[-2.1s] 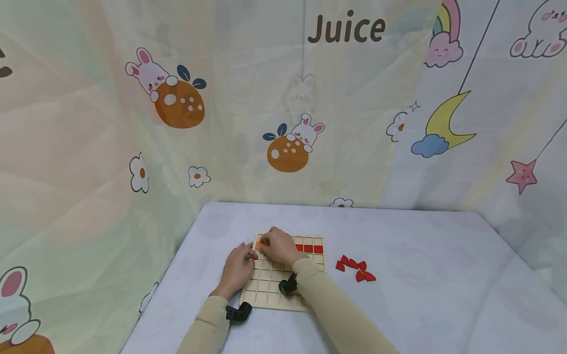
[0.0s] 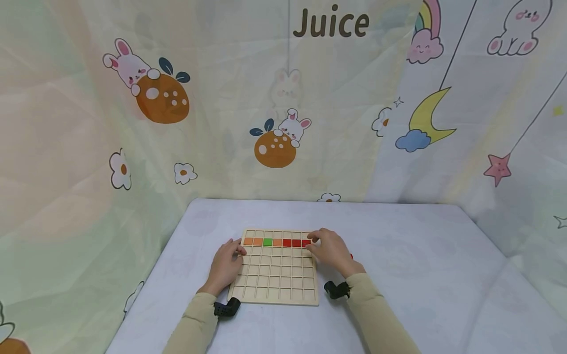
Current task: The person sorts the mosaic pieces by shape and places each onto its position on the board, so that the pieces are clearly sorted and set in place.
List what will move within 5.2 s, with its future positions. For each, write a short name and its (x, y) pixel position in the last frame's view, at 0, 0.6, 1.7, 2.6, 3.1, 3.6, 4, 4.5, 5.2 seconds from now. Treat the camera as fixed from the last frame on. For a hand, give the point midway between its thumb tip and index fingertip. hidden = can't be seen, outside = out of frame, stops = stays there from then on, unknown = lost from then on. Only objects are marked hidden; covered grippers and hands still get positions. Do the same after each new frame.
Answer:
red quarter-circle tile: hidden hidden (331, 250) (329, 247) (325, 244) (320, 244) (312, 246) (309, 249) (307, 251)
right hand: (309, 245) (323, 251) (334, 253) (330, 251) (324, 249) (320, 248) (314, 250) (312, 252) (309, 252)

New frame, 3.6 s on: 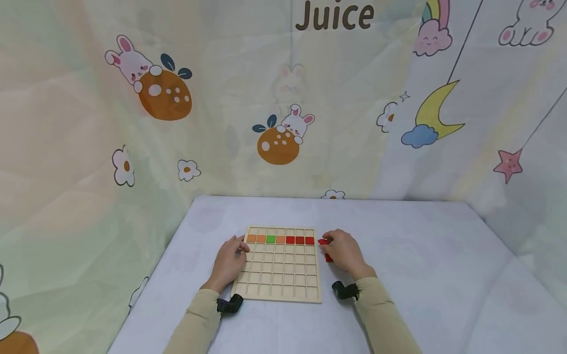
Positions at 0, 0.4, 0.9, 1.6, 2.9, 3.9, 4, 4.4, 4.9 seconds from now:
red quarter-circle tile: (323, 242) (315, 244) (312, 247) stops
right hand: (324, 245) (317, 248) (315, 250) (312, 250) (329, 254) (329, 258) (329, 255) (333, 252) (331, 251)

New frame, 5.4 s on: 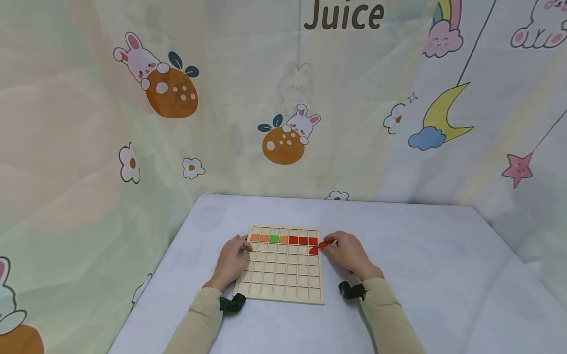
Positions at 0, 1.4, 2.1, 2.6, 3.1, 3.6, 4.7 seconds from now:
red quarter-circle tile: (323, 245) (306, 248) stops
right hand: (326, 247) (308, 249) (306, 251) (306, 251) (315, 247) (334, 243) (356, 252)

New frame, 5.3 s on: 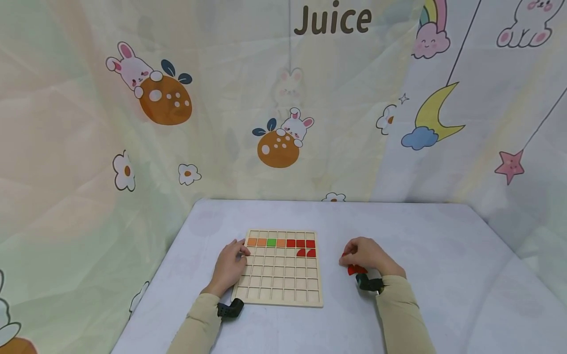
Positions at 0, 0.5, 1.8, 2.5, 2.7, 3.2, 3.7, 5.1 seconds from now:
red quarter-circle tile: (345, 258) (343, 256) (337, 249) (332, 247) (326, 247) (315, 247) (305, 248) (291, 252)
right hand: (346, 261) (345, 261) (341, 251) (335, 249) (329, 249) (318, 250) (307, 251) (293, 254)

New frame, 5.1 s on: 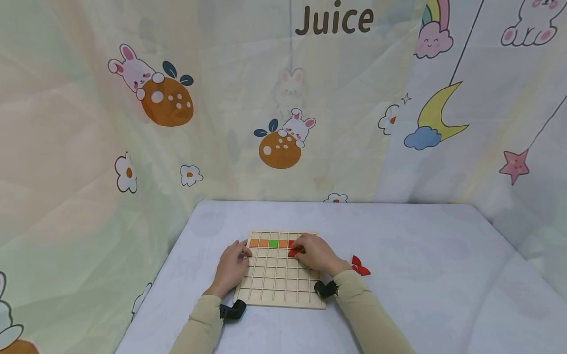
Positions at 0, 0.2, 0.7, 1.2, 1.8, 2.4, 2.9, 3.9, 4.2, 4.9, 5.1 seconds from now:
right hand: (295, 255) (294, 255) (297, 253) (306, 253) (318, 252) (335, 253) (341, 254) (361, 258) stops

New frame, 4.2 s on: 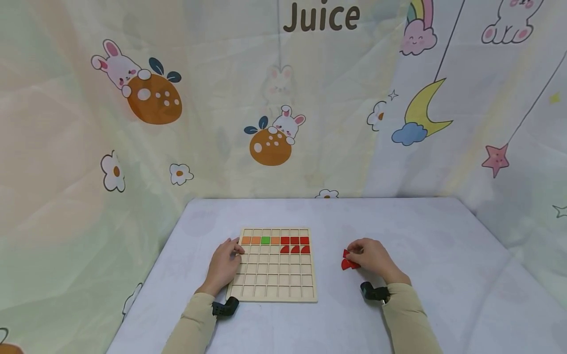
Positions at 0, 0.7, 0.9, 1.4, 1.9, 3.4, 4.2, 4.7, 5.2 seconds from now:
red quarter-circle tile: (346, 254) (345, 252) (345, 250) (345, 250) (343, 249) (314, 249) (297, 249) (289, 249) (284, 249)
right hand: (351, 255) (350, 253) (350, 255) (350, 254) (348, 252) (316, 251) (298, 251) (292, 250) (285, 250)

